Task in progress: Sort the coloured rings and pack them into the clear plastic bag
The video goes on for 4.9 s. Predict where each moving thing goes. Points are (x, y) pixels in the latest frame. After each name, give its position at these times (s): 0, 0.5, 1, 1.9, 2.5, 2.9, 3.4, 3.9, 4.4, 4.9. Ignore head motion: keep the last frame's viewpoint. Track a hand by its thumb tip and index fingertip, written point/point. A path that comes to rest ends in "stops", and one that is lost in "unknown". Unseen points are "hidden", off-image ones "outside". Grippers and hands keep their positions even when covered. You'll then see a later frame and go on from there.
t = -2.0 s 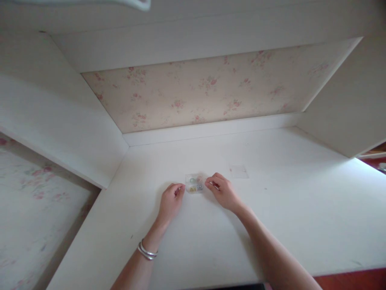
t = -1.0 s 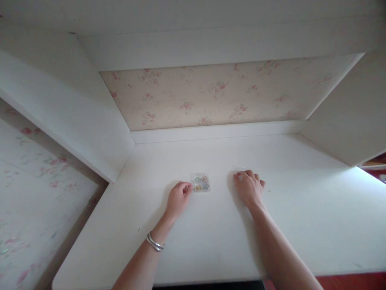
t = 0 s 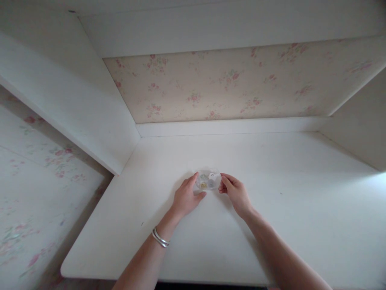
left hand: (203, 193)/(198, 173) (206, 193)/(201, 177) (203, 189)/(201, 177) (203, 188)/(203, 179) (205, 190)/(202, 178) (207, 194)/(204, 180) (206, 192)/(206, 181) (207, 193)/(206, 182) stops
right hand: (222, 176)/(217, 176) (218, 179)/(216, 178) (215, 182)/(213, 177) stops

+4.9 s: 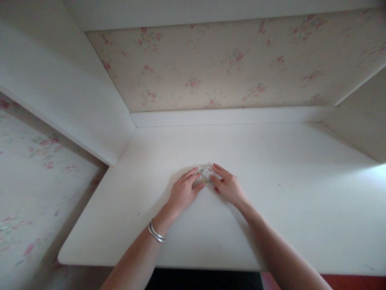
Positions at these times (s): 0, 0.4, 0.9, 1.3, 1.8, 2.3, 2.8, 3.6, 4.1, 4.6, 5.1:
clear plastic box base: (204, 175) (202, 180) (203, 180) (221, 175) (296, 159) (296, 161) stops
clear plastic box lid: (205, 172) (204, 178) (205, 179) (222, 173) (297, 157) (296, 160) stops
bunch of small coloured rings: (204, 176) (202, 182) (203, 182) (221, 176) (296, 161) stops
left hand: (203, 185)/(203, 176) (206, 191)/(202, 170) (207, 194)/(199, 169) (209, 196)/(199, 168) (202, 184)/(201, 175) (200, 182)/(200, 174) (200, 180)/(193, 186) (201, 182)/(197, 188) (200, 183)/(197, 188) unknown
right hand: (213, 175)/(210, 168) (213, 180)/(209, 172) (214, 178)/(213, 167) (231, 174)/(227, 164) (304, 155)/(300, 150) (306, 152)/(305, 152) (207, 166)/(204, 172) (199, 176)/(196, 183) stops

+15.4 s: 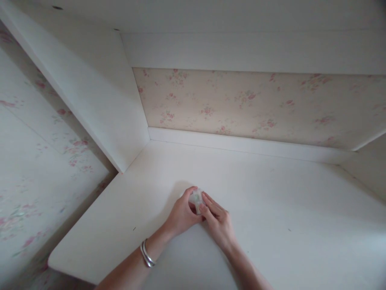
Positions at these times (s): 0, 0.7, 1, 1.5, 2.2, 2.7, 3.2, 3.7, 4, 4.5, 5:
clear plastic box base: (195, 201) (176, 176) (165, 161) (174, 166) (203, 197) (200, 198) (200, 196) (201, 196) (201, 193) stops
clear plastic box lid: (198, 201) (225, 194) (226, 194) (225, 194) (210, 197) (204, 196) (203, 193) stops
bunch of small coloured rings: (196, 200) (171, 174) (169, 171) (166, 168) (163, 164) stops
left hand: (206, 216)/(197, 190) (181, 182)/(172, 164) (162, 168)/(167, 153) (172, 172)/(169, 154) (213, 210)/(199, 185) (210, 216)/(201, 185) (204, 201)/(205, 188) (206, 205)/(208, 192) (203, 199)/(194, 180) (201, 199)/(196, 183) (201, 199)/(198, 184)
right hand: (202, 206)/(202, 195) (228, 192)/(220, 186) (227, 192)/(219, 186) (223, 194)/(216, 187) (205, 209)/(208, 192) (209, 208)/(207, 194) (213, 199)/(210, 190) (213, 200)/(210, 192) (215, 198)/(215, 187) (211, 201)/(215, 187) (214, 198)/(215, 187)

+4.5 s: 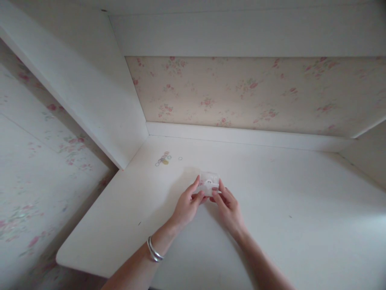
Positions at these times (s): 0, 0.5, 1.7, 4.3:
clear plastic box base: (208, 185) (209, 186) (209, 201) (314, 193)
clear plastic box lid: (209, 183) (210, 184) (210, 200) (314, 192)
left hand: (205, 192)/(199, 176) (205, 192)/(201, 177) (203, 189)/(205, 186) (208, 196)/(210, 200)
right hand: (215, 194)/(218, 179) (217, 190)/(217, 180) (218, 190)/(214, 184) (318, 187)/(320, 186)

